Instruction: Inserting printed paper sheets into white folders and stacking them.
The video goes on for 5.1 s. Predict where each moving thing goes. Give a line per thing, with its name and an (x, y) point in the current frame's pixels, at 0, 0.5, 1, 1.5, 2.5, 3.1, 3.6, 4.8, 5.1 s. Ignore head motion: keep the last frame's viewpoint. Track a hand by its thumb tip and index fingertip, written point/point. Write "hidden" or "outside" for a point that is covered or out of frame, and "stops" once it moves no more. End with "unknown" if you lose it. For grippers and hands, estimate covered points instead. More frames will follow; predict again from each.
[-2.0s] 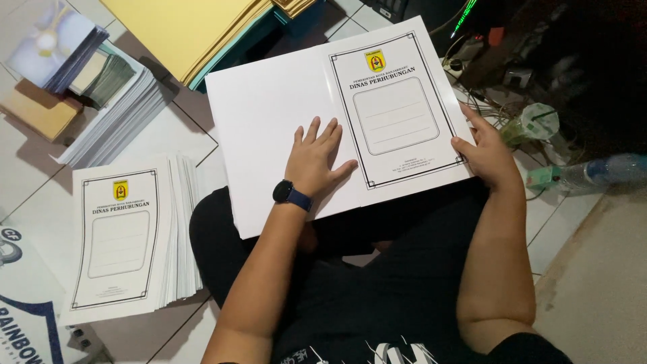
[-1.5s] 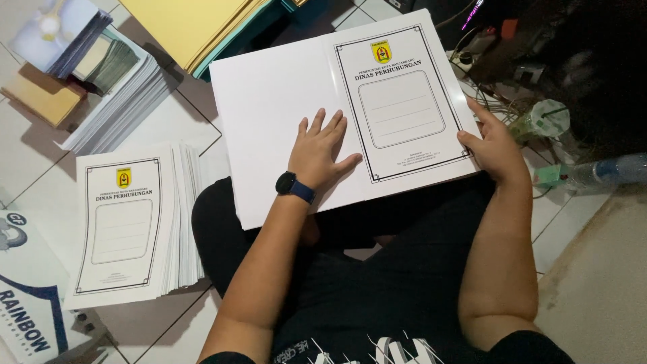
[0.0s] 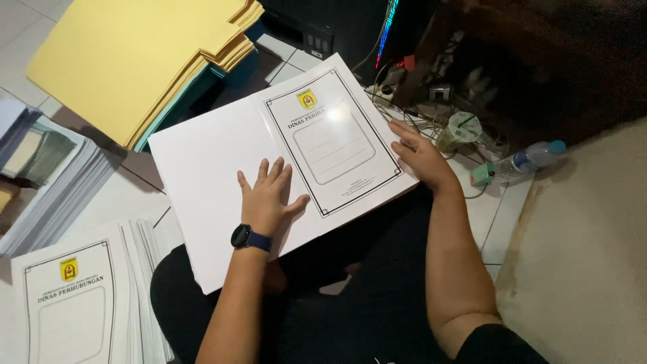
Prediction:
white printed cover sheet with yellow logo: (332, 140) (326, 132) (285, 140) (228, 184) stops
left hand: (309, 196)/(290, 166) (292, 189)/(290, 167) (272, 178)/(271, 161) (153, 227)/(129, 187) (283, 164)/(278, 143) (270, 166)/(270, 143) (264, 169)/(258, 143) (266, 164)/(264, 146) (263, 167)/(262, 146)
right hand: (391, 149)/(388, 128) (382, 140)/(355, 138) (309, 202)/(301, 183) (305, 206)/(293, 182) (304, 200)/(291, 176) (289, 185)/(280, 159) (279, 166)/(270, 141) (268, 146)/(259, 121) (264, 139)/(258, 116)

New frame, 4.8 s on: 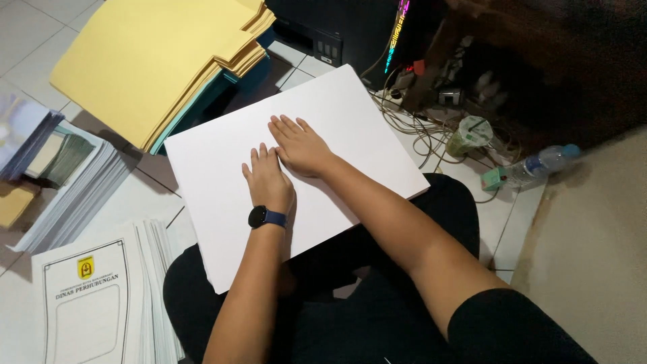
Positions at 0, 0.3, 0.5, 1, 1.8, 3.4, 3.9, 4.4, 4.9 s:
left hand: (274, 166)/(273, 149) (271, 169)/(270, 149) (270, 170)/(267, 150) (270, 172)/(269, 152) (261, 168)/(264, 150) (374, 184)/(436, 211) unknown
right hand: (277, 149)/(268, 124) (273, 142)/(267, 119) (278, 159)/(271, 135) (266, 134)/(262, 113) (278, 167)/(275, 143) (333, 174)/(335, 146) (333, 169)/(335, 144) (331, 171)/(333, 147) (333, 164)/(338, 139)

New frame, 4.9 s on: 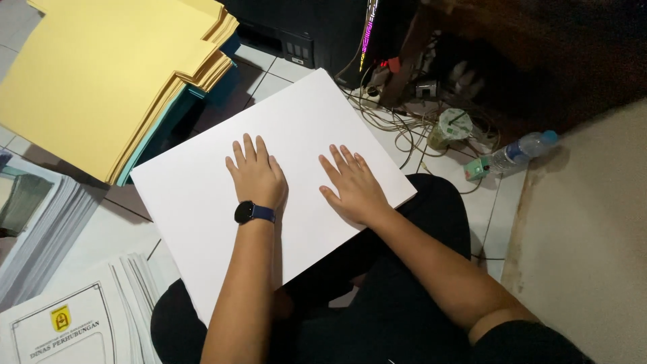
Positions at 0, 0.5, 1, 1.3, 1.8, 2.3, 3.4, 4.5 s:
left hand: (270, 157)/(258, 139) (268, 159)/(257, 140) (241, 164)/(228, 141) (259, 161)/(253, 141) (300, 202)/(281, 181) (257, 127)/(240, 115) (276, 183)/(265, 160) (265, 187)/(252, 165)
right hand: (321, 185)/(324, 156) (304, 108)/(321, 83) (247, 140)/(240, 118) (311, 124)/(322, 98) (314, 128)/(329, 99) (317, 126)/(331, 99) (300, 235)/(286, 208) (266, 175)/(255, 151)

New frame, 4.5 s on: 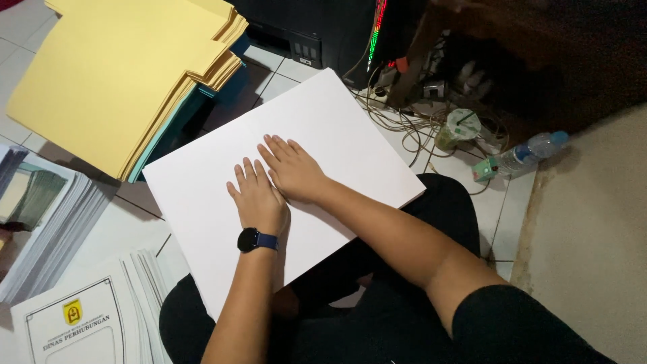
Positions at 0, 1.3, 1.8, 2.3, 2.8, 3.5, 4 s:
left hand: (269, 183)/(257, 162) (268, 134)/(255, 117) (276, 150)/(257, 132) (312, 220)/(292, 194) (297, 217)/(279, 194) (302, 217)/(283, 194) (296, 183)/(279, 161)
right hand: (270, 172)/(260, 148) (331, 116)/(342, 94) (329, 116)/(340, 94) (314, 146)/(319, 118) (290, 195)/(274, 172) (283, 150)/(281, 125) (339, 158)/(339, 125)

